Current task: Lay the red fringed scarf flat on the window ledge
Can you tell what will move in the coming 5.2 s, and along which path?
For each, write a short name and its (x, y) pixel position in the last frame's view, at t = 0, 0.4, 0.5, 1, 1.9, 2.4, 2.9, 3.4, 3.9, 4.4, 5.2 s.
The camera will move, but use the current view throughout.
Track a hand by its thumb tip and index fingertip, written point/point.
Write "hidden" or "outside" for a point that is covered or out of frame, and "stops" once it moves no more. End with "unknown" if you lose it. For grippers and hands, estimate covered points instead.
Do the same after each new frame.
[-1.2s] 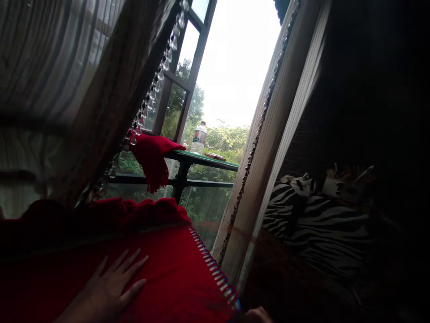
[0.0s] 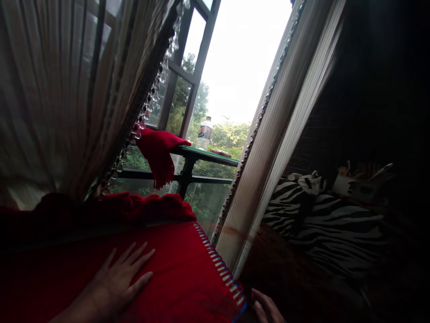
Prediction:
red fringed scarf: (141, 278) (141, 279) (142, 278) (144, 277) (138, 278) (89, 284) (61, 297) (89, 278) (70, 290) (53, 306) (68, 297)

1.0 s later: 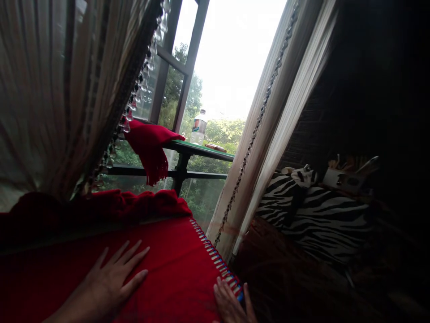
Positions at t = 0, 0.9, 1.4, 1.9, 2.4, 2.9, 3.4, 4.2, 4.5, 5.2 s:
red fringed scarf: (138, 276) (132, 277) (78, 288) (46, 304) (77, 282) (56, 295) (37, 313) (54, 303) (64, 297) (90, 278)
right hand: (214, 314)/(215, 287) (180, 304)/(184, 268) (127, 247)/(127, 232) unknown

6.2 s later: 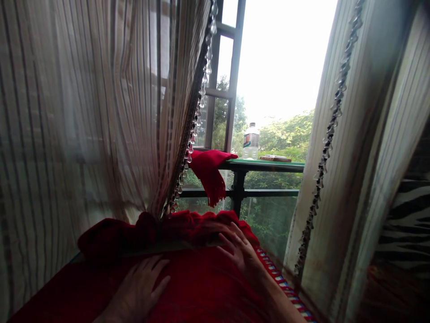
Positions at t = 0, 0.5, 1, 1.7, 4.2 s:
red fringed scarf: (173, 289) (173, 290) (175, 294) (175, 294) (156, 301)
left hand: (166, 275)/(169, 262) (166, 276)/(169, 262) (167, 277)/(169, 262) (166, 276)/(169, 261) (162, 276)/(159, 258)
right hand: (233, 236)/(231, 226) (231, 236)/(230, 230) (200, 272)/(199, 252) unknown

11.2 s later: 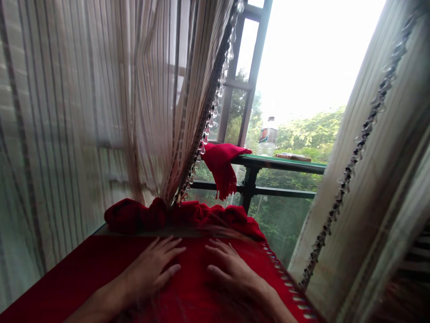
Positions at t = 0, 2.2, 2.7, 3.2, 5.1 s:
red fringed scarf: (171, 280) (166, 272) (164, 266) (163, 272) (185, 264)
right hand: (209, 269)/(204, 248) (213, 238)/(206, 238) (201, 230)/(204, 225) (218, 252)/(210, 242) (262, 239)/(262, 239)

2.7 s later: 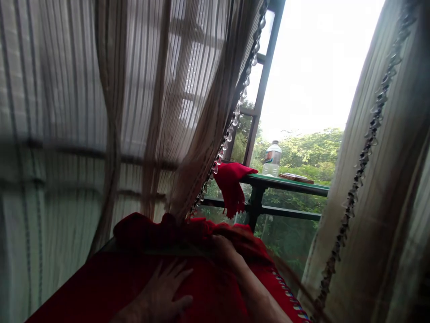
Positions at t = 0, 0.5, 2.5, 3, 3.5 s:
red fringed scarf: (171, 291) (171, 297) (193, 289) stops
left hand: (193, 301)/(194, 271) (193, 299)/(195, 270) (188, 292)/(190, 267) (187, 291)/(190, 266) (188, 294)/(191, 268)
right hand: (208, 250)/(210, 245) (228, 277)/(219, 265) (272, 263)/(272, 263) (272, 259)/(273, 264) (280, 258)/(282, 274)

